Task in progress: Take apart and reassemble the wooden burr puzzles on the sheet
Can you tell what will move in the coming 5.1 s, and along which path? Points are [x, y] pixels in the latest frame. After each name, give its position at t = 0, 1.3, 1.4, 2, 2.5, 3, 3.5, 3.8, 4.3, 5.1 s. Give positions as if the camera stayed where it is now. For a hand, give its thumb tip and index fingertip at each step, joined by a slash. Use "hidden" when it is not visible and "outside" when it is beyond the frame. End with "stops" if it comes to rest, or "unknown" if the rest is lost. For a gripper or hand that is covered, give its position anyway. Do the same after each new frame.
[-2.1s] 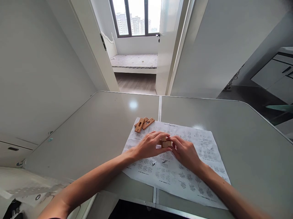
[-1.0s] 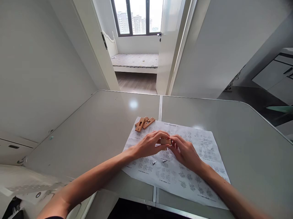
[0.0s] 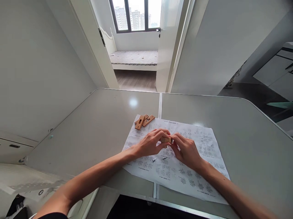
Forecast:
left hand: [170, 144]/[169, 140] [172, 149]/[169, 134] [171, 148]/[169, 134] [171, 150]/[168, 137] [171, 152]/[168, 139] [170, 152]/[168, 137] [172, 149]/[167, 130] [171, 142]/[168, 139] [173, 146]/[161, 143] [174, 151]/[168, 133]
right hand: [171, 143]/[167, 140] [171, 142]/[167, 137] [171, 142]/[168, 137] [171, 140]/[168, 140] [171, 141]/[168, 140] [171, 141]/[169, 141] [171, 142]/[168, 145] [171, 141]/[171, 150] [172, 140]/[172, 149] [172, 140]/[167, 146]

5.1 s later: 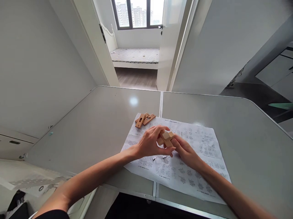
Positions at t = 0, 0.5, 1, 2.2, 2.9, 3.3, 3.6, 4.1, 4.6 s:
notched wooden puzzle bar: [167, 139] [166, 140] [167, 140] [166, 139] [168, 132] [170, 140] [171, 149] [172, 163] [173, 171]
left hand: [174, 150]/[169, 132] [175, 151]/[172, 131] [175, 150]/[173, 131] [173, 151]/[171, 126] [172, 141]/[170, 130] [167, 145]/[168, 136] [169, 154]/[166, 146] [166, 170]/[163, 161] [168, 180]/[163, 167]
right hand: [173, 139]/[167, 145] [174, 138]/[164, 138] [171, 141]/[171, 151] [171, 139]/[169, 137] [174, 135]/[171, 139] [172, 144]/[168, 136] [172, 152]/[169, 146] [175, 164]/[173, 162] [177, 172]/[180, 171]

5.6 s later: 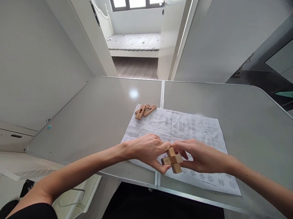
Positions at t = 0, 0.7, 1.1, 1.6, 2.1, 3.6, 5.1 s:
notched wooden puzzle bar: [174, 161] [177, 136] [171, 122] [176, 130] [176, 130] [167, 141] [171, 135]
light wooden puzzle bar: hidden hidden hidden [180, 131] [180, 130] [172, 140] [177, 136]
left hand: [168, 168]/[164, 156] [173, 141]/[174, 130] [174, 123]/[175, 126] [172, 122]/[184, 135] [170, 121]/[177, 135] [169, 143]/[159, 139] [171, 133]/[172, 131]
right hand: [177, 163]/[177, 160] [182, 136]/[191, 155] [174, 131]/[177, 126] [169, 138]/[173, 121] [169, 137]/[175, 122] [164, 148]/[163, 133] [166, 143]/[168, 125]

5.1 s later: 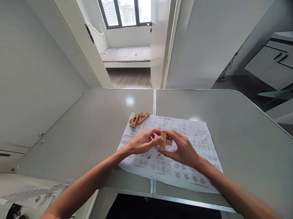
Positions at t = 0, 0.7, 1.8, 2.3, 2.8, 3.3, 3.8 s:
notched wooden puzzle bar: [163, 141] [164, 139] [166, 138] [176, 122] [168, 127] [170, 126] [174, 127]
light wooden puzzle bar: [168, 142] [168, 140] [158, 139] [163, 136] [162, 135] [161, 131] [161, 131]
left hand: [163, 139]/[165, 138] [164, 140]/[168, 136] [162, 134]/[164, 133] [162, 140]/[159, 135] [161, 143]/[159, 128] [159, 138]/[157, 125] [160, 140]/[158, 123]
right hand: [160, 149]/[159, 133] [162, 144]/[162, 130] [161, 142]/[164, 128] [168, 128]/[174, 119] [166, 133]/[168, 122] [166, 130]/[167, 120] [163, 134]/[164, 134]

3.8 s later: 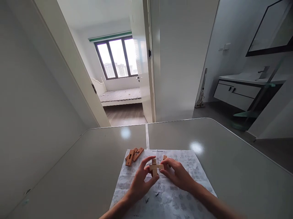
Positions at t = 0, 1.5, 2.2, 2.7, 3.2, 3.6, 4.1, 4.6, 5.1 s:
light wooden puzzle bar: [158, 167] [162, 172] [160, 172] [159, 174] [159, 173] [159, 168] [160, 170] stops
left hand: [158, 177]/[154, 159] [158, 180]/[157, 187] [159, 177]/[156, 185] [155, 175]/[154, 181] [154, 177]/[155, 181] [153, 168]/[154, 184] [154, 170]/[158, 180] [155, 171]/[160, 179] [157, 171]/[160, 179]
right hand: [161, 170]/[162, 170] [160, 176]/[170, 182] [158, 175]/[171, 183] [157, 176]/[170, 187] [156, 178]/[168, 188] [160, 171]/[165, 186] [160, 173]/[163, 183] [160, 173]/[165, 184] [160, 173]/[166, 183]

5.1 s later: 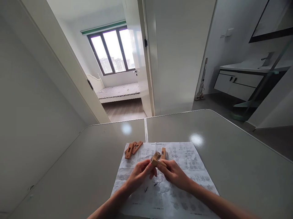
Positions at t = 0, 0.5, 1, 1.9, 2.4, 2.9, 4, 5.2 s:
notched wooden puzzle bar: [163, 153] [163, 153] [163, 153] [163, 153] [163, 153] [158, 160] [154, 162] [153, 164]
light wooden puzzle bar: [158, 162] [158, 163] [157, 165] [169, 147] [166, 152] [162, 156] [160, 160] [158, 162]
wooden puzzle bar with cutout: [156, 158] [156, 157] [151, 155] [153, 162] [154, 163] [156, 167] [151, 164] [151, 166]
left hand: [154, 164]/[157, 171] [154, 163]/[156, 172] [153, 162]/[148, 164] [151, 167]/[149, 166] [153, 169]/[149, 168] [158, 177]/[153, 172] [156, 172]/[151, 157] [157, 172]/[152, 157]
right hand: [157, 166]/[163, 175] [157, 165]/[163, 174] [155, 168]/[164, 177] [170, 150]/[169, 146] [168, 156]/[165, 148] [164, 161]/[160, 152] [162, 166]/[157, 155] [162, 170]/[153, 155]

